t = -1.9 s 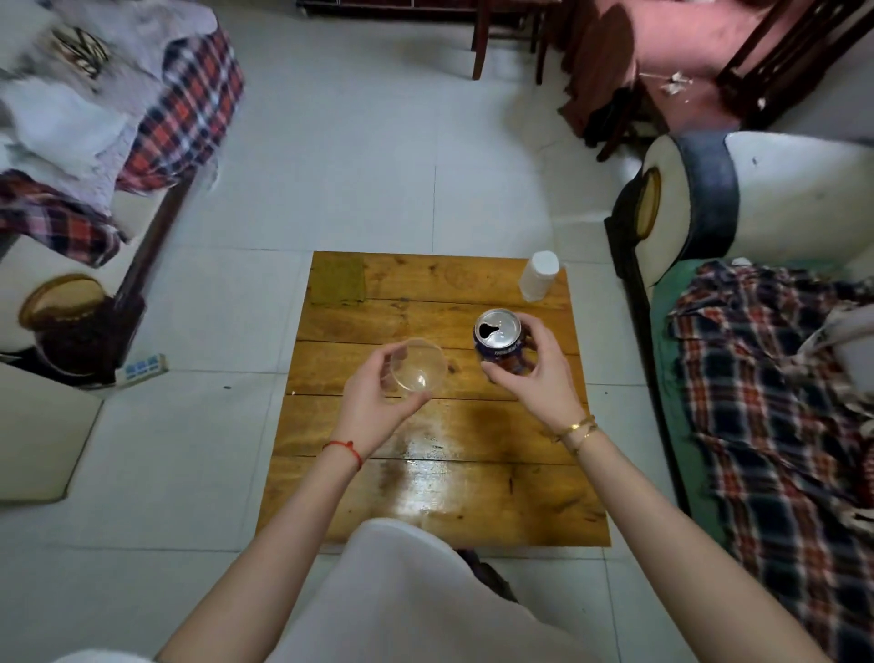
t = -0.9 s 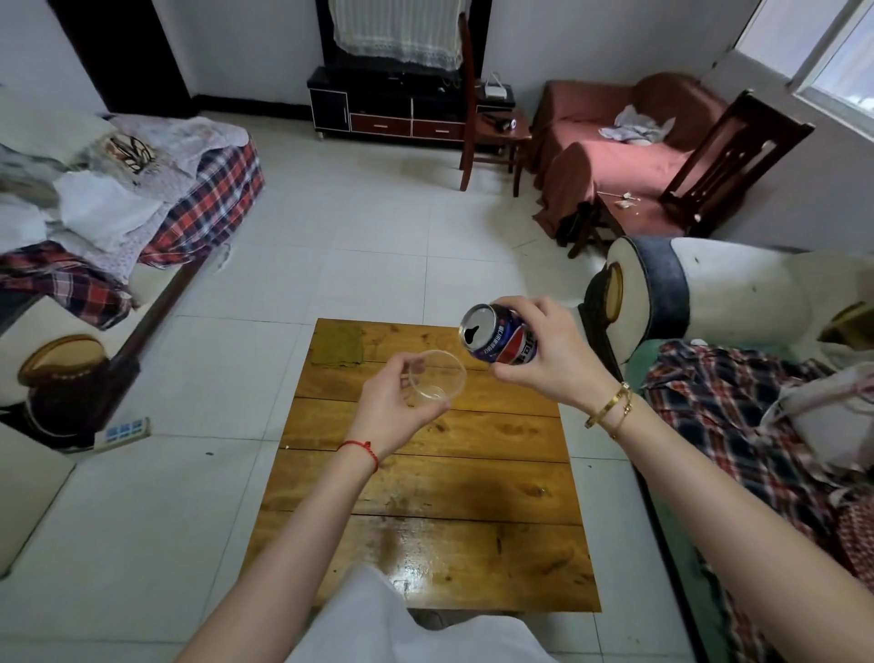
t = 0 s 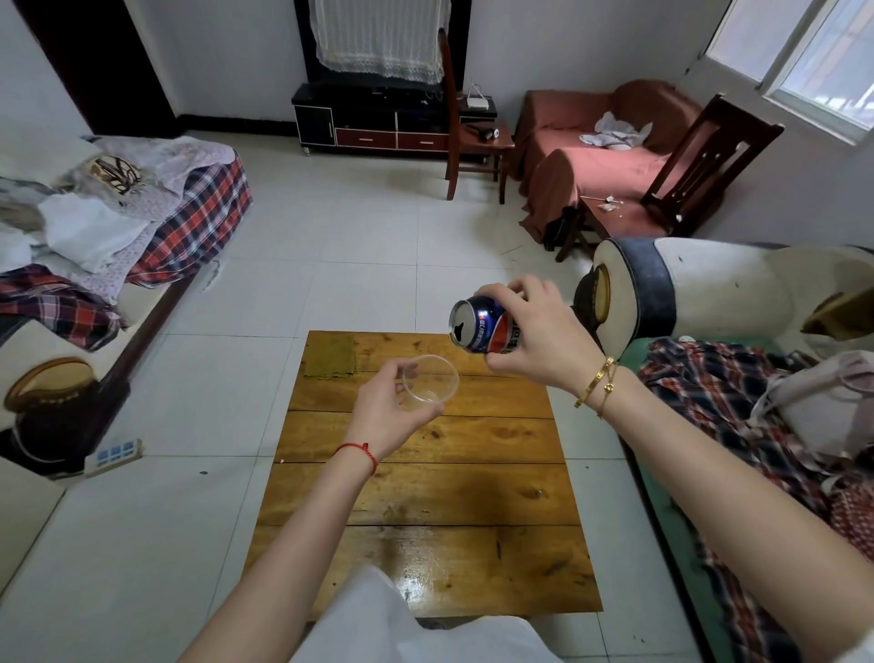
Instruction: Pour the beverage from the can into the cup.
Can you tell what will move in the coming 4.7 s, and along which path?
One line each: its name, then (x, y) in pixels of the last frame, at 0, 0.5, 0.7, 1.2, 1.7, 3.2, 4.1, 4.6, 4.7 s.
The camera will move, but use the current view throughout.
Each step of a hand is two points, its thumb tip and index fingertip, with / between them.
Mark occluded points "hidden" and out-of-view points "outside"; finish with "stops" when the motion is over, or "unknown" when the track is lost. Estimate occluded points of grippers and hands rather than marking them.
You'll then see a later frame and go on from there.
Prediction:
right hand: (488, 354)/(480, 293) (489, 353)/(480, 292) (492, 349)/(482, 289) (495, 349)/(486, 287) (492, 350)/(483, 288) (502, 353)/(490, 292) stops

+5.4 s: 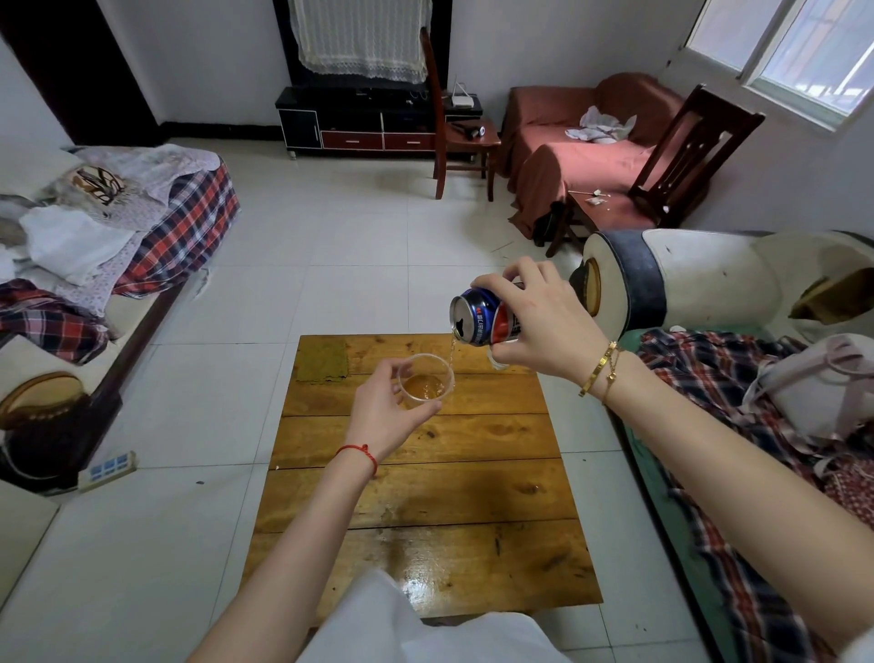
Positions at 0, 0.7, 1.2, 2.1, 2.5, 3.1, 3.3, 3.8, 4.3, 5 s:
blue Pepsi can: (486, 316) (482, 315) (478, 316) (475, 314) (475, 313) (472, 323) (466, 331) (467, 350) (478, 423) (480, 467)
clear plastic cup: (425, 380) (427, 378) (426, 379) (427, 385) (427, 387) (426, 386) (422, 384) (397, 379) (383, 445) (392, 479)
left hand: (443, 402)/(411, 362) (444, 400)/(413, 359) (445, 402)/(413, 361) (446, 407)/(413, 366) (446, 410)/(414, 369) (445, 409)/(413, 369) (441, 403)/(411, 366) (414, 392)/(388, 360) (397, 456)/(374, 432) (407, 493)/(384, 470)
right hand: (493, 345)/(480, 282) (489, 345)/(474, 283) (487, 345)/(472, 282) (485, 344)/(468, 281) (486, 341)/(468, 278) (475, 350)/(464, 290) (463, 359)/(460, 303) (455, 366)/(473, 328) (464, 438)/(481, 411) (469, 480)/(486, 457)

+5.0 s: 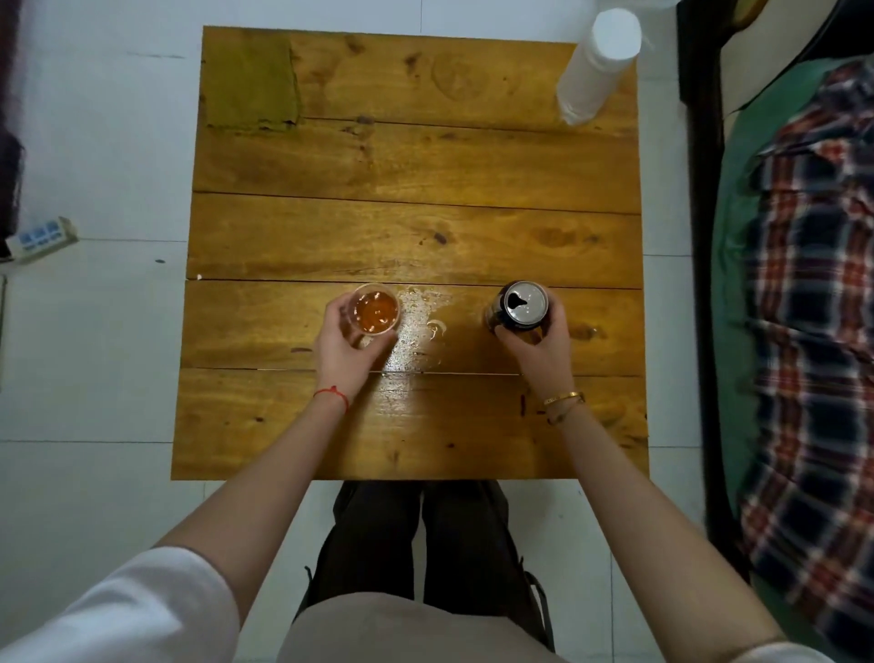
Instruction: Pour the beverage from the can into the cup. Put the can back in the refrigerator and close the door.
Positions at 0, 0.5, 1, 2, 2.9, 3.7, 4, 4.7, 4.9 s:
blue Pepsi can: (518, 309) (517, 315) (526, 310) (233, 443) outside outside outside hidden hidden
left hand: (395, 338)/(360, 299) (392, 358)/(353, 327) (445, 345)/(458, 357) (213, 479)/(261, 466) outside outside outside outside outside
right hand: (496, 330)/(530, 292) (500, 341)/(539, 299) (511, 340)/(548, 286) (268, 471)/(229, 385) outside outside unknown

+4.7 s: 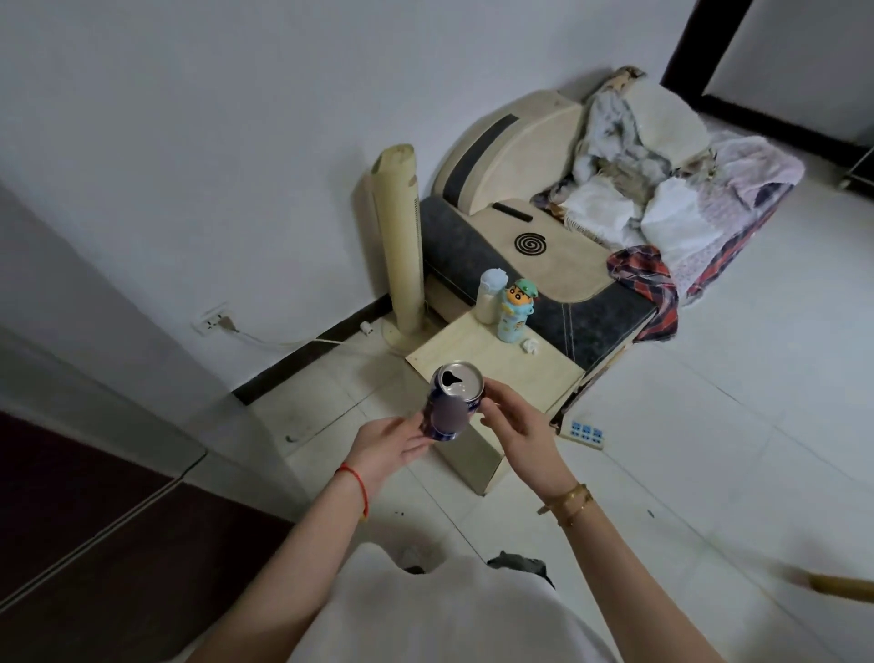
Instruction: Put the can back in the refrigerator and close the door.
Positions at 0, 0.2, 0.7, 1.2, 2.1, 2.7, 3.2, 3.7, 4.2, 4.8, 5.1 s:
blue Pepsi can: (452, 401) (418, 387) (315, 455) outside hidden outside hidden hidden hidden hidden hidden
dark red upper refrigerator door: (61, 499) (61, 499) (61, 499) (61, 499) (61, 499) (61, 499) outside outside outside (185, 359) (245, 286)
left hand: (426, 415)/(431, 424) (398, 401)/(402, 401) (337, 494)/(323, 445) outside/(114, 657) outside outside outside unknown
right hand: (483, 401)/(472, 379) (450, 387)/(442, 368) (353, 452)/(351, 423) outside/(117, 661) outside outside outside unknown

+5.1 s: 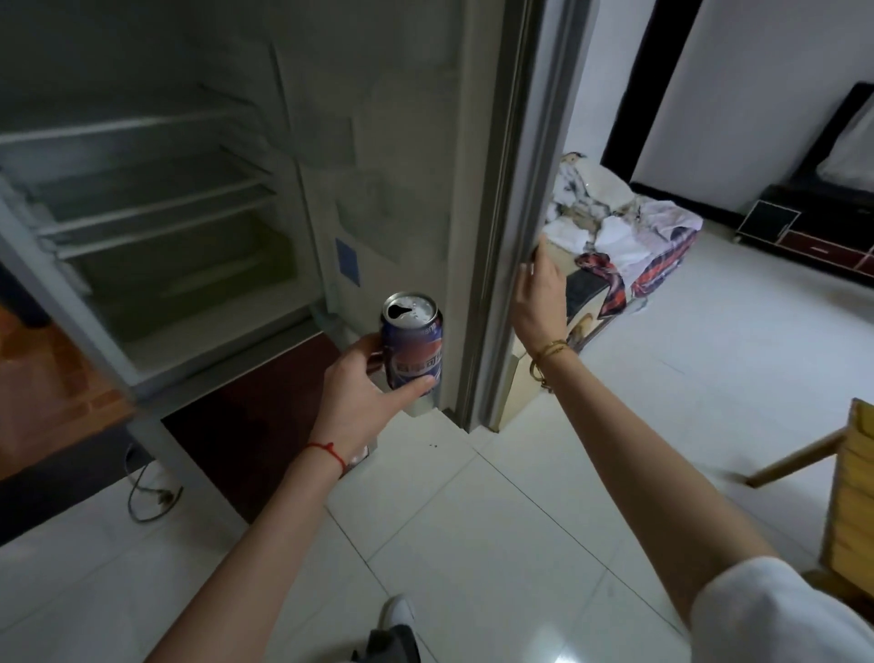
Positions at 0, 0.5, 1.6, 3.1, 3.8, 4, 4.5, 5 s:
blue Pepsi can: (411, 342) (479, 225) (499, 153) (445, 190) (445, 190) hidden hidden hidden
dark red upper refrigerator door: (417, 191) (433, 149) (425, 142) (409, 172) (300, 210) (282, 205) (235, 169) (222, 163)
left hand: (430, 383)/(401, 340) (491, 268)/(465, 237) (501, 192)/(491, 173) (472, 292)/(444, 249) (373, 332)/(316, 310) (297, 345)/(248, 324) (128, 352)/(96, 329) (50, 332)/outside
right hand: (526, 264)/(545, 231) (569, 219)/(576, 202) (584, 191)/(573, 189) (551, 245)/(543, 238) (394, 309)/(391, 257) (332, 312)/(320, 263) (169, 304)/(148, 256) (101, 276)/(76, 234)

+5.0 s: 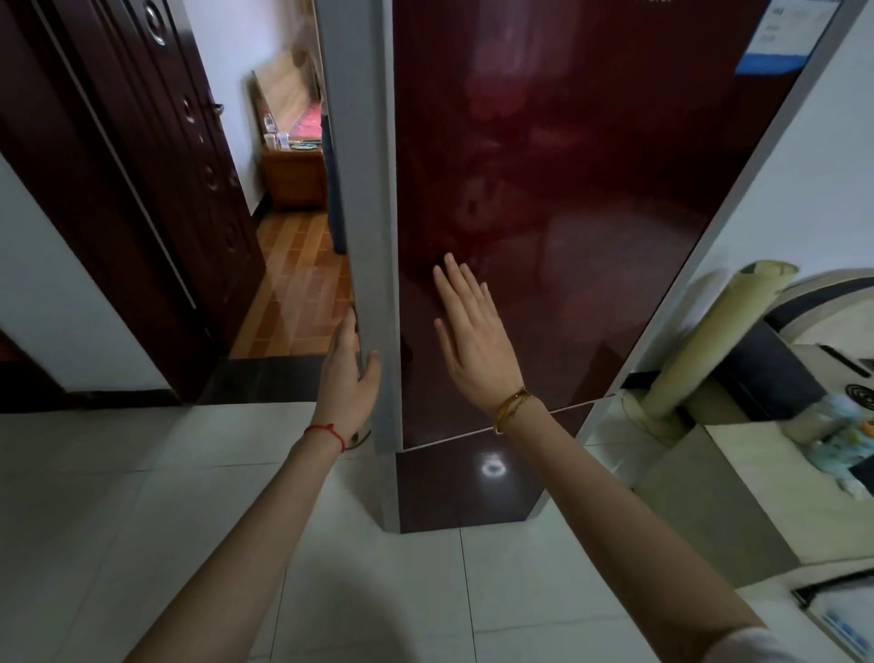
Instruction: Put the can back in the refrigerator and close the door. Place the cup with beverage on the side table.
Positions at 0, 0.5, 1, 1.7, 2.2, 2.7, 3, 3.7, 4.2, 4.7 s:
dark red upper refrigerator door: (567, 198) (561, 187) (508, 282) (508, 282) (508, 282) hidden hidden hidden hidden hidden
left hand: (379, 349)/(356, 297) (371, 314)/(349, 269) (376, 334)/(362, 288) (506, 465)/(524, 423) outside/(764, 653) outside unknown
right hand: (442, 316)/(444, 268) (431, 284)/(432, 242) (438, 303)/(447, 260) (610, 500)/(643, 462) outside unknown

